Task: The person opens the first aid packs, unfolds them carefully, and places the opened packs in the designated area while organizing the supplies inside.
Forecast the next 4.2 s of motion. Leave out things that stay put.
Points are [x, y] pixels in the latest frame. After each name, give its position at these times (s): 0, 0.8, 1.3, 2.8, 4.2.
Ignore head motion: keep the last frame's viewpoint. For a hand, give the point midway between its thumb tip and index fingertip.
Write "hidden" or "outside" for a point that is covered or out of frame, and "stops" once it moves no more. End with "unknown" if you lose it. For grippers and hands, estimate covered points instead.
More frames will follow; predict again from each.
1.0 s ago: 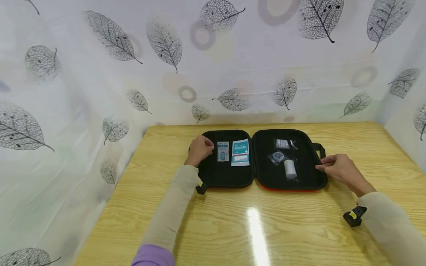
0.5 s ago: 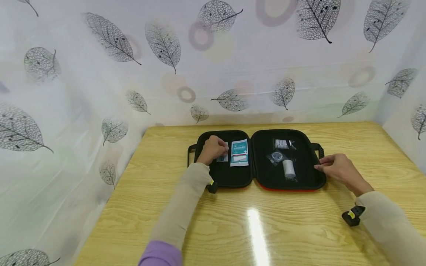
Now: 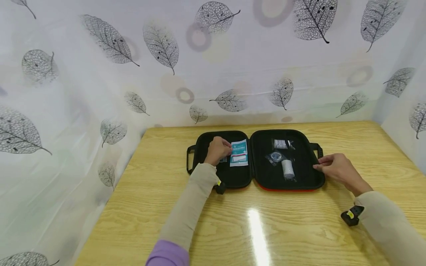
teal and white first aid packet: [239, 153] [239, 152] [239, 153] [202, 163] [220, 171]
left hand: [232, 148] [233, 147] [231, 148] [195, 156] [212, 164]

